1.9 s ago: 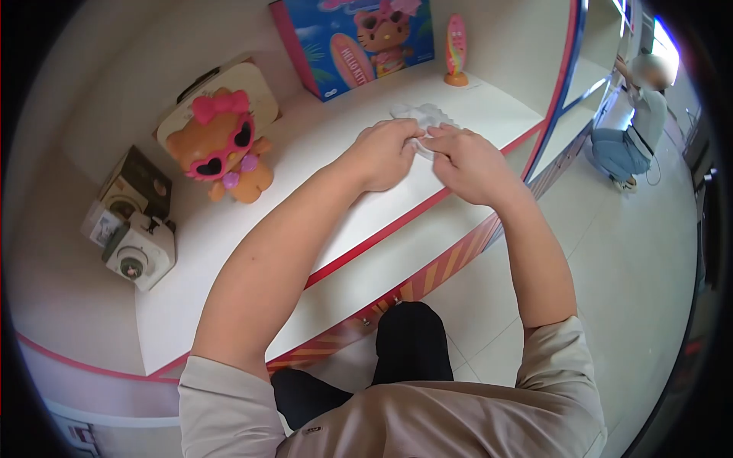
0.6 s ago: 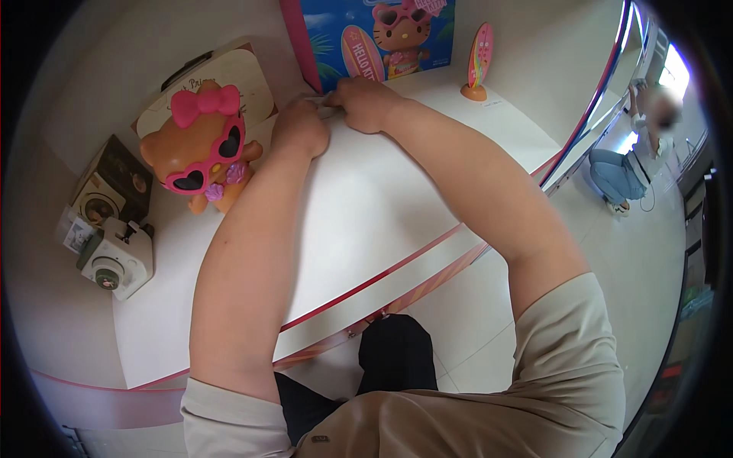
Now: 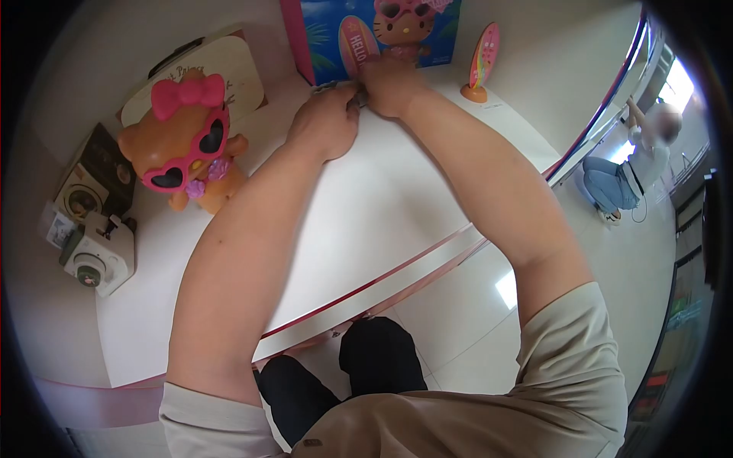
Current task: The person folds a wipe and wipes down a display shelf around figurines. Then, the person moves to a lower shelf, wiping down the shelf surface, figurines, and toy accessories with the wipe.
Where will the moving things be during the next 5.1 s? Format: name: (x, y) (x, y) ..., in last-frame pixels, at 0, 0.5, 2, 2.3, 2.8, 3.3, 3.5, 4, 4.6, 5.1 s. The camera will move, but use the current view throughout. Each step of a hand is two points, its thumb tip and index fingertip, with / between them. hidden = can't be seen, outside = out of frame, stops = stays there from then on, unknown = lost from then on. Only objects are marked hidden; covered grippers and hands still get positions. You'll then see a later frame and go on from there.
white wipe: (357, 96) (360, 94) (382, 96) (384, 82) (444, 163) (517, 137) (536, 128) (517, 118) (503, 103) (451, 86)
pink toy surfboard with orange base: (482, 61) (482, 61) (482, 61) (482, 61) (482, 61) (482, 61) (482, 61) (484, 61) (455, 57) (325, 82)
left hand: (355, 104)/(357, 95) (347, 111)/(355, 108) (385, 103)/(380, 90) (387, 96)/(377, 97) (432, 198)/(437, 190) (502, 144)/(509, 140) (523, 131)/(523, 131) (482, 89)/(471, 82) (461, 81)/(450, 77) (338, 106)/(330, 105)
right hand: (382, 85)/(375, 81) (375, 98)/(360, 100) (385, 83)/(379, 80) (397, 79)/(388, 74) (472, 197)/(464, 189) (531, 165)/(527, 161) (545, 152)/(543, 151) (540, 140)/(535, 140) (519, 118)/(514, 116) (471, 83)/(466, 93)

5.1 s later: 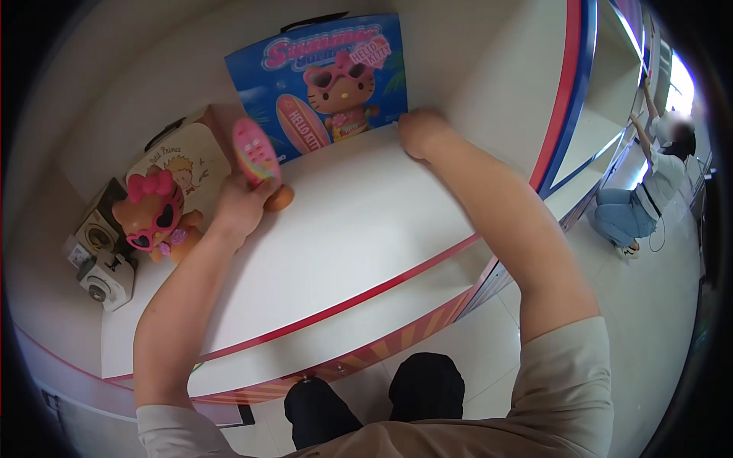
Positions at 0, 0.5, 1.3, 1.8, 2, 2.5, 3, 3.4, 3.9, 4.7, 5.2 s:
white wipe: (391, 144) (347, 139) (380, 129) (391, 148) (381, 184) (481, 187) (377, 203) (340, 147) (355, 189) (311, 189) (288, 181)
pink toy surfboard with orange base: (260, 161) (231, 173) (231, 176) (231, 176) (231, 176) (231, 176) (231, 176) (231, 176) (231, 176) (231, 176) (237, 170)
left hand: (270, 183)/(269, 180) (241, 194)/(237, 191) (304, 255)/(294, 209) (381, 164)/(374, 150) (377, 197)/(369, 193) (465, 202)/(461, 204) (354, 217)/(357, 219) (328, 157)/(331, 154) (333, 213)/(334, 212) (239, 226)/(211, 204) (249, 199)/(248, 190)
right hand: (412, 138)/(411, 149) (366, 138)/(357, 140) (392, 135)/(384, 137) (399, 147)/(390, 147) (396, 183)/(389, 182) (496, 203)/(484, 201) (401, 206)/(393, 209) (344, 142)/(338, 141) (374, 188)/(367, 192) (315, 190)/(317, 183) (284, 180)/(283, 181)

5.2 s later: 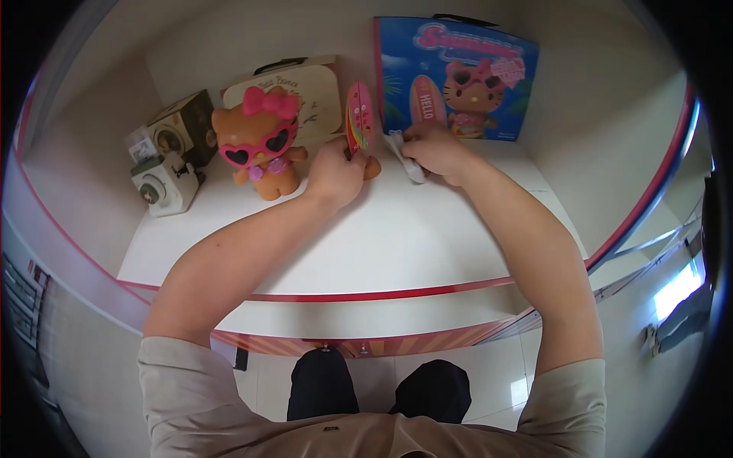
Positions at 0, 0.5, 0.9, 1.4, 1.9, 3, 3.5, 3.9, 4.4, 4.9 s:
white wipe: (404, 157) (397, 150) (411, 115) (443, 98) (441, 137) (466, 125) (504, 89) (512, 111) (465, 224) (468, 221)
pink toy surfboard with orange base: (361, 127) (389, 122) (402, 131) (438, 133) (439, 128) (443, 135) (451, 139) (465, 145) (505, 140) (507, 136)
left hand: (361, 159)/(360, 150) (384, 160)/(395, 150) (396, 165)/(402, 162) (432, 167)/(436, 164) (425, 173)/(433, 165) (429, 170)/(436, 158) (434, 171)/(439, 162) (457, 170)/(456, 160) (489, 168)/(487, 160) (494, 161)/(489, 157)
right hand: (403, 154)/(398, 154) (395, 159)/(389, 143) (413, 126)/(411, 111) (442, 108)/(445, 83) (438, 150)/(446, 108) (464, 141)/(449, 103) (517, 101)/(512, 63) (499, 131)/(505, 96) (476, 250)/(468, 229) (462, 248)/(467, 231)

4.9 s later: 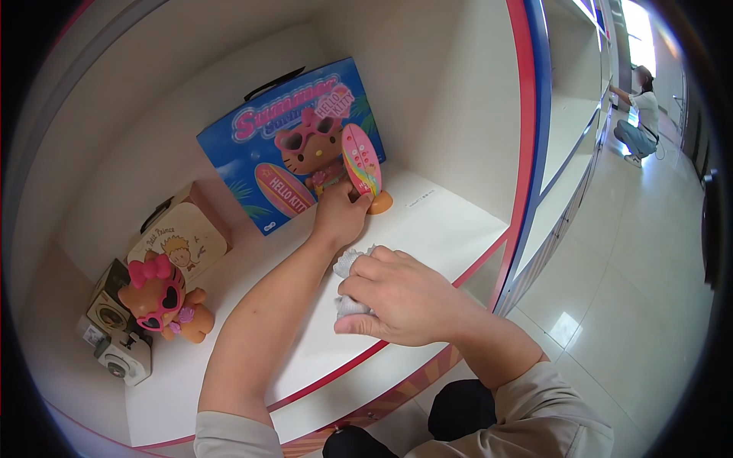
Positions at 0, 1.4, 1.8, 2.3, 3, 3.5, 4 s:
white wipe: (349, 284) (365, 267) stops
right hand: (356, 312)/(355, 293) (362, 291)/(363, 272) unknown

